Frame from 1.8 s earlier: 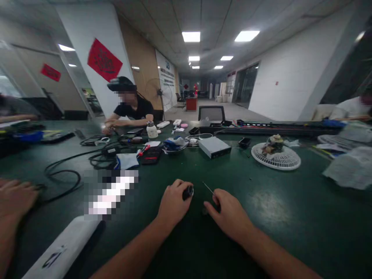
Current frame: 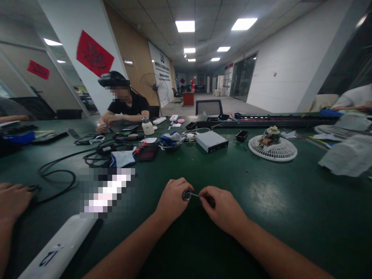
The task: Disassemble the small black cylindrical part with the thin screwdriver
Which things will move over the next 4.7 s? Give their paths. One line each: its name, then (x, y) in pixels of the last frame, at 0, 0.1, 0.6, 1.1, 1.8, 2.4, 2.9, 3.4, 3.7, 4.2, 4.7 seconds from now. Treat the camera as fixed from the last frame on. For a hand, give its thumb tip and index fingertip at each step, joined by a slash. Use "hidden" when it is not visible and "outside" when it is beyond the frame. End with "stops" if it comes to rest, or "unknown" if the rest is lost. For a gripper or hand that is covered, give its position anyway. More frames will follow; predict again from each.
small black cylindrical part: (186, 195) (187, 197) (188, 197) (189, 197) (190, 194) (188, 188) (195, 196) (193, 195) (186, 189) (189, 191) (191, 193)
thin screwdriver: (204, 198) (203, 201) (203, 202) (202, 205) (207, 198) (206, 197) (210, 192) (208, 191) (210, 195) (211, 194) (210, 198)
small round end cap: (188, 196) (188, 198) (190, 198) (191, 197) (194, 197) (197, 196) (200, 195) (198, 196) (190, 188) (194, 190) (195, 192)
left hand: (186, 194)/(193, 193) (188, 194)/(195, 194) (186, 195)/(193, 195) (185, 195)/(192, 195) (185, 196)/(194, 189) (189, 192)/(192, 182) (198, 201)/(197, 193) (194, 198)/(197, 193) (188, 191)/(189, 187) (191, 192)/(195, 189) (192, 194)/(197, 189)
right hand: (203, 199)/(199, 199) (202, 202)/(197, 200) (202, 206)/(198, 204) (202, 207)/(197, 205) (208, 199)/(206, 200) (201, 202)/(202, 203) (205, 195)/(202, 196) (205, 194)/(204, 190) (210, 197)/(205, 196) (210, 197)/(204, 195) (208, 199)/(201, 196)

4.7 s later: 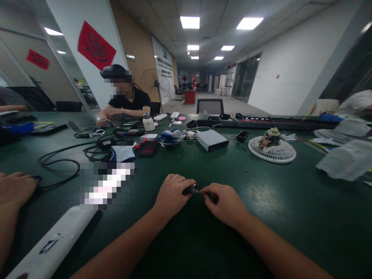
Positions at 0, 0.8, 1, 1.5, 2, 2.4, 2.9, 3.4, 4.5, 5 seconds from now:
small black cylindrical part: (189, 190) (189, 187) (192, 191) (192, 196) (183, 185) (187, 189) (188, 189) (189, 189) (188, 187) (193, 195)
thin screwdriver: (209, 195) (213, 189) (214, 187) (209, 191) (206, 192) (208, 194) (208, 194) (209, 195) (201, 196) (213, 186)
small round end cap: (194, 189) (196, 193) (196, 194) (197, 197) (187, 185) (191, 189) (191, 189) (192, 189) hidden (201, 193)
left hand: (191, 191)/(196, 186) (190, 191)/(193, 181) (194, 195)/(194, 188) (197, 200)/(199, 194) (185, 186)/(187, 182) (187, 187)/(193, 184) (187, 187)/(193, 184) (187, 187)/(194, 184) (187, 190)/(191, 184) (196, 199)/(199, 193)
right hand: (207, 196)/(200, 193) (207, 193)/(207, 190) (205, 191)/(203, 188) (201, 196)/(204, 196) (203, 193)/(198, 191) (206, 195)/(201, 193) (205, 194)/(201, 192) (206, 194)/(200, 193) (199, 198)/(198, 201) (203, 190)/(201, 190)

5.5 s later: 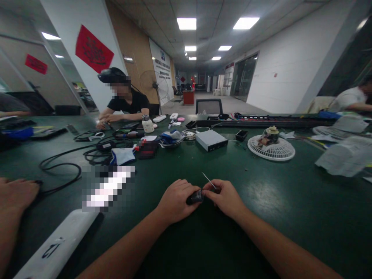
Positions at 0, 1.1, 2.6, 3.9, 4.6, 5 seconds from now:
small black cylindrical part: (194, 198) (187, 189) (188, 189) (193, 197) (187, 191) (188, 193)
thin screwdriver: (214, 187) (208, 193) (209, 193) (207, 195) stops
small round end cap: (202, 195) (191, 189) (192, 188) (198, 196) (190, 193) (193, 194)
left hand: (199, 202)/(201, 194) (186, 190)/(192, 186) (187, 192)/(192, 187) (197, 201)/(202, 196) (183, 192)/(188, 188) (184, 193)/(188, 190)
right hand: (203, 192)/(203, 192) (205, 195)/(198, 192) (206, 197)/(206, 195) (201, 197)/(203, 196) (203, 199)/(196, 198) (204, 198)/(197, 198)

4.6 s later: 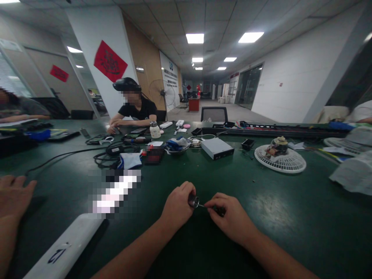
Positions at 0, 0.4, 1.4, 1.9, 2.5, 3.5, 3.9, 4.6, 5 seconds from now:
small black cylindrical part: (193, 201) (194, 202) (200, 206) (201, 204) (200, 205) (195, 200) stops
thin screwdriver: (213, 208) (214, 208) (218, 201) (217, 202) (217, 202) (216, 206) (214, 209) (215, 207) (214, 205)
small round end cap: (196, 202) (199, 204) (207, 205) (208, 202) (207, 204) (199, 202) stops
left hand: (189, 201)/(194, 197) (190, 202)/(195, 199) (207, 214)/(208, 204) (207, 212)/(209, 202) (206, 213)/(208, 203) (193, 201)/(197, 198) stops

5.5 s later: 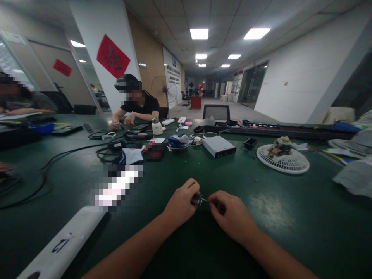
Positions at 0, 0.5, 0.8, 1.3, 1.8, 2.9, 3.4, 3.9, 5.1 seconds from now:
thin screwdriver: (215, 204) (218, 199) (216, 202) (223, 194) (222, 195) (222, 194) (216, 204) stops
small round end cap: (201, 201) (211, 204) (212, 202) (214, 200) (211, 201) (208, 203) (196, 195) (197, 197) (200, 200)
left hand: (194, 200)/(199, 198) (193, 196)/(198, 194) (192, 195)/(196, 192) (195, 201)/(202, 195) (198, 204)/(204, 198) (204, 208)/(211, 201) (193, 195)/(194, 193) (193, 196)/(195, 194) (193, 198)/(198, 197)
right hand: (214, 205)/(208, 205) (217, 204)/(213, 201) (210, 210)/(214, 209) (214, 203)/(212, 199) (214, 203)/(209, 199) (208, 203)/(212, 202) (213, 204)/(205, 201) (211, 208)/(202, 205) (212, 207)/(203, 204)

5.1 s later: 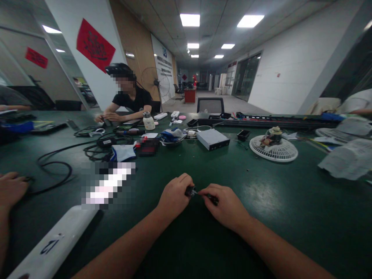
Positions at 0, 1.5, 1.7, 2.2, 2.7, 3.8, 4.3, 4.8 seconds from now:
thin screwdriver: (208, 196) (214, 187) (221, 183) (218, 186) (214, 183) (206, 196) (211, 195) (212, 187)
small round end cap: (194, 192) hidden hidden (204, 192) (198, 194) stops
left hand: (187, 190)/(192, 189) (193, 195)/(200, 188) (197, 195)/(201, 187) (200, 201)/(201, 191) (197, 197)/(202, 192) (193, 196)/(196, 190) (197, 198)/(198, 192) (196, 197)/(199, 192)
right hand: (206, 198)/(197, 196) (210, 187)/(205, 185) (208, 185)/(206, 180) (206, 192)/(205, 191) (201, 197)/(205, 189) (201, 203)/(198, 196) (203, 198)/(199, 199) (202, 193)/(203, 193)

